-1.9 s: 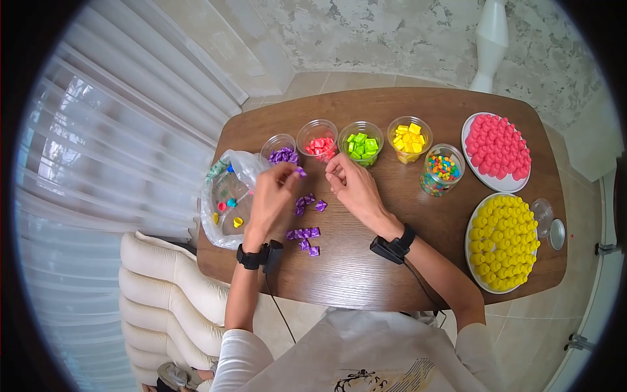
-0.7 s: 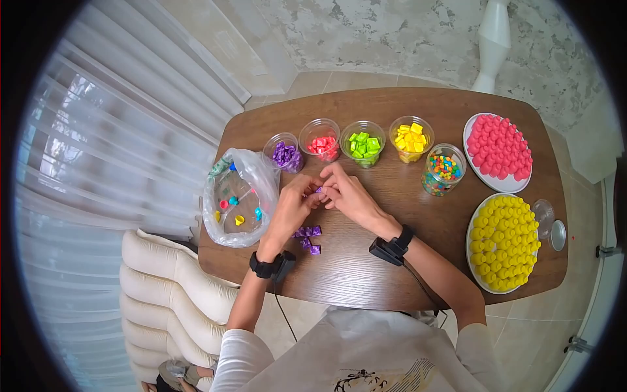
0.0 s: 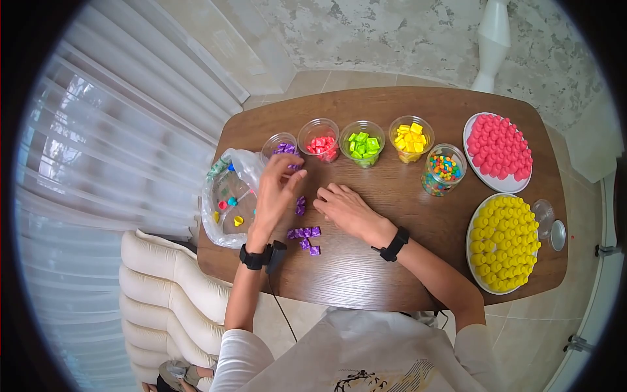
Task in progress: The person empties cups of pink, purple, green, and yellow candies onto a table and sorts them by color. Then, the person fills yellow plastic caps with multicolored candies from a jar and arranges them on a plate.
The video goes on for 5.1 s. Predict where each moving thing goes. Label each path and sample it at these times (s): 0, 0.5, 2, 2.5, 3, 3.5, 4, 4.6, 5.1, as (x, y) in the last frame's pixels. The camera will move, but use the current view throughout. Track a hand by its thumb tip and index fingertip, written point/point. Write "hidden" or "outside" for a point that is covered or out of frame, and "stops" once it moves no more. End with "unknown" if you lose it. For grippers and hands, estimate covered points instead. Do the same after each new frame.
purple wrapped candy: (302, 201) hidden hidden (326, 199) (280, 164) hidden hidden hidden hidden
purple wrapped candy: (301, 210) (301, 210) (301, 210) (301, 210) (301, 210) (321, 211) (311, 194) hidden hidden
purple wrapped candy: (316, 231) (316, 231) (316, 231) (316, 231) (316, 231) (316, 231) (316, 231) (315, 234) (317, 213)
left hand: (303, 173)/(299, 161) (320, 192)/(318, 180) (306, 187)/(300, 189) (317, 195)/(311, 191) (284, 166)/(275, 157) (307, 182)/(302, 168) (319, 194)/(315, 186) (298, 176)/(293, 163) (304, 184)/(303, 177)
right hand: (329, 218)/(318, 205) (329, 199)/(325, 187) (329, 208)/(321, 202) (330, 202)/(327, 190) (322, 200)/(316, 184) (333, 214)/(323, 203) (324, 188)/(324, 179) (325, 237)/(312, 228) (326, 222)/(317, 213)

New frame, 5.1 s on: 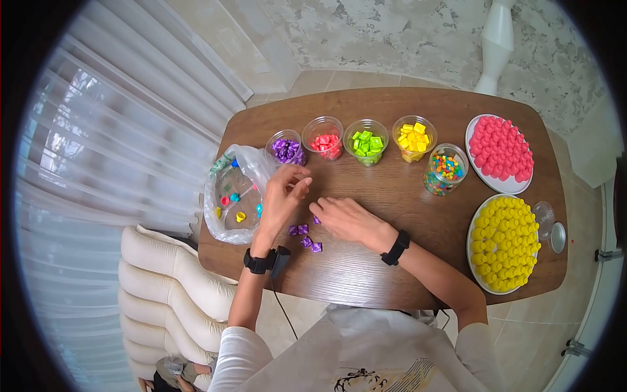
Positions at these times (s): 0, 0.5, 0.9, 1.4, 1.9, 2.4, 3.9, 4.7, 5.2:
purple wrapped candy: (320, 209) (323, 188) hidden hidden hidden hidden hidden hidden hidden
purple wrapped candy: (316, 220) (318, 214) (317, 218) (332, 203) (308, 172) hidden hidden hidden hidden
purple wrapped candy: (307, 242) (307, 242) (307, 242) (307, 242) (307, 242) (307, 242) hidden (321, 192) hidden
left hand: (308, 180)/(306, 174) (324, 192)/(321, 185) (284, 153)/(274, 140) (318, 193)/(317, 185) (315, 179)/(315, 170) (288, 166)/(286, 150) (301, 185)/(304, 179) (323, 197)/(324, 188) (291, 154)/(284, 136)
right hand: (328, 219)/(319, 210) (329, 188)/(330, 177) (326, 221)/(317, 213) (339, 206)/(334, 195) (329, 183)/(324, 168) (318, 248)/(309, 235) (326, 227)/(315, 217) (328, 190)/(329, 180) (319, 244)/(309, 236)

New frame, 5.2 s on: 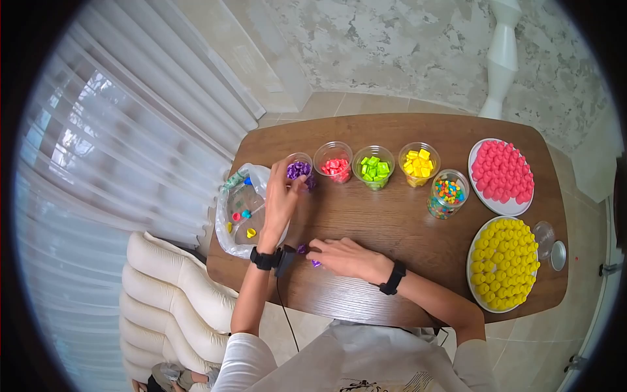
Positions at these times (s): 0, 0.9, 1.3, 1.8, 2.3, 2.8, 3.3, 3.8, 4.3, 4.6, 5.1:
purple wrapped candy: (316, 263) (324, 235) (326, 190) hidden hidden hidden hidden hidden hidden hidden hidden
white plate of yellow capsules: (503, 264) (503, 264) (503, 264) (503, 264) (503, 264) (503, 264) (503, 264) (503, 264) (503, 264) (501, 265) (460, 281)
left hand: (303, 176)/(297, 159) (321, 214)/(322, 210) (319, 193)/(319, 189) (304, 249)/(302, 238) (309, 235)/(308, 230) (310, 207)/(308, 198) (334, 232)/(333, 229) (427, 254)/(430, 251) (472, 250)/(468, 253) (469, 253)/(467, 258) (421, 274)/(419, 276)
right hand: (325, 262)/(316, 255) (328, 239)/(325, 231) (333, 203)/(334, 198) (329, 228)/(330, 224) (331, 238)/(334, 234) (332, 253)/(334, 243) (338, 257)/(339, 245) (427, 270)/(433, 261) (552, 263)/(556, 267) (546, 266)/(551, 269) (522, 262)/(528, 263)

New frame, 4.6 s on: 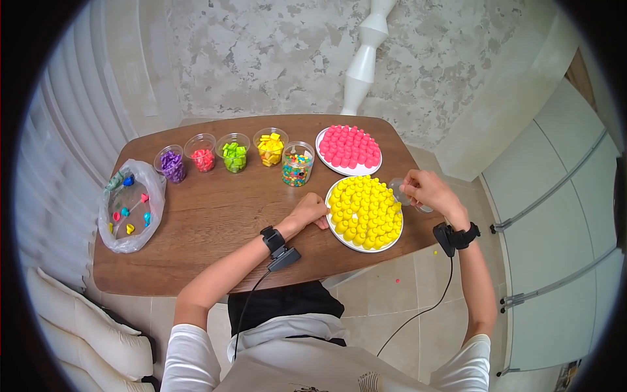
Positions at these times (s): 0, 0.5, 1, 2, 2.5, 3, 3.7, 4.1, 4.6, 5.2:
white plate of yellow capsules: (364, 214) (328, 230) (261, 232) (244, 221) stops
yellow plastic capsule: hidden hidden hidden (269, 178) (250, 117) (261, 124) (297, 125) (267, 114) (251, 146) (134, 207)
left hand: (329, 208)/(328, 213) (288, 227)/(287, 233) (216, 233)/(218, 235) (250, 169)/(252, 164) (255, 126)/(251, 111) (264, 138)/(263, 122) (293, 143)/(296, 131) (268, 128)/(265, 111) (258, 157)/(251, 138) (137, 212)/(132, 208)
right hand: (403, 187)/(410, 191) (377, 189)/(384, 191) (311, 190)/(319, 192) (269, 172)/(275, 167) (258, 114)/(260, 114) (269, 116)/(272, 120) (317, 82)/(317, 88) (274, 111)/(277, 112) (256, 144)/(260, 141) (262, 180)/(266, 174)

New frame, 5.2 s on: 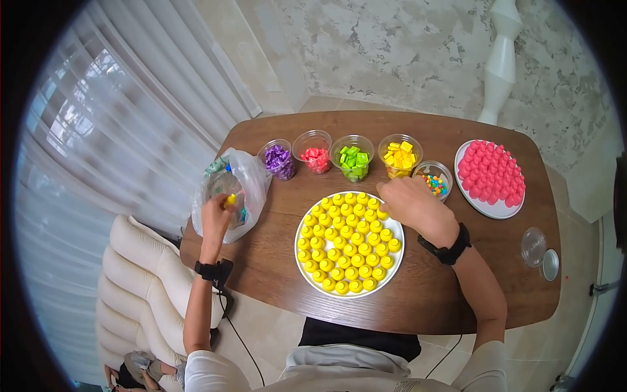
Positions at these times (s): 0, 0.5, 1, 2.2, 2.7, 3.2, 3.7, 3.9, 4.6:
yellow plastic capsule: (230, 200) (235, 202) (242, 206) (242, 206) (242, 206) hidden hidden hidden hidden
yellow plastic capsule: hidden hidden (390, 181) (392, 153) (355, 180) (235, 210) (234, 221) stops
yellow plastic capsule: hidden hidden hidden hidden hidden hidden (376, 190) (378, 177) (435, 170)
left hand: (233, 206)/(228, 199) (249, 183)/(247, 172) (394, 198)/(394, 181) (393, 164)/(395, 148) (358, 187)/(356, 166) (241, 215)/(235, 206) (340, 208)/(344, 185) (381, 191)/(382, 176) (419, 175)/(428, 159)
right hand: (382, 204)/(388, 197) (383, 212)/(382, 209) (399, 174)/(409, 173) (400, 147)/(408, 143) (368, 176)/(373, 171) (378, 199)/(373, 191) (380, 182)/(383, 176) (387, 171)/(389, 168) (444, 111)/(444, 113)

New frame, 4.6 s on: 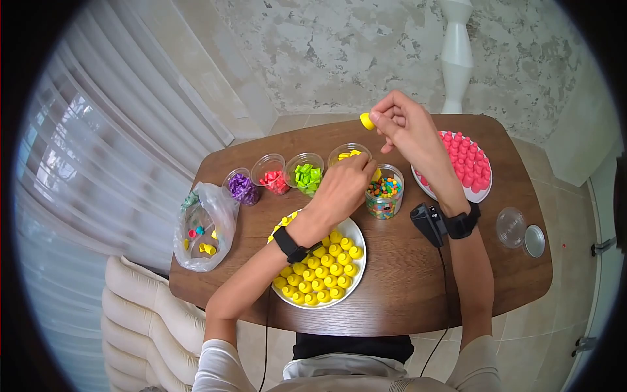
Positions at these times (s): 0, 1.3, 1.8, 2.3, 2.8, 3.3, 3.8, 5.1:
yellow plastic capsule: (375, 173) (209, 235) (213, 241) (218, 247) stops
yellow plastic capsule: hidden (317, 212) (320, 206) (316, 178) (381, 177) (326, 152) (301, 179) (212, 235)
left hand: (367, 181)/(373, 163) (213, 239)/(207, 231) (235, 227)/(229, 214) (323, 189)/(322, 175) (370, 186)/(377, 167) (336, 163)/(333, 142) (316, 186)/(316, 164) (331, 200)/(331, 183)
right hand: (371, 114)/(374, 116) (325, 207)/(323, 196) (326, 207)/(317, 193) (316, 174)/(326, 170) (373, 105)/(377, 113) (341, 141)/(347, 141) (312, 170)/(320, 169) (324, 178)/(331, 180)

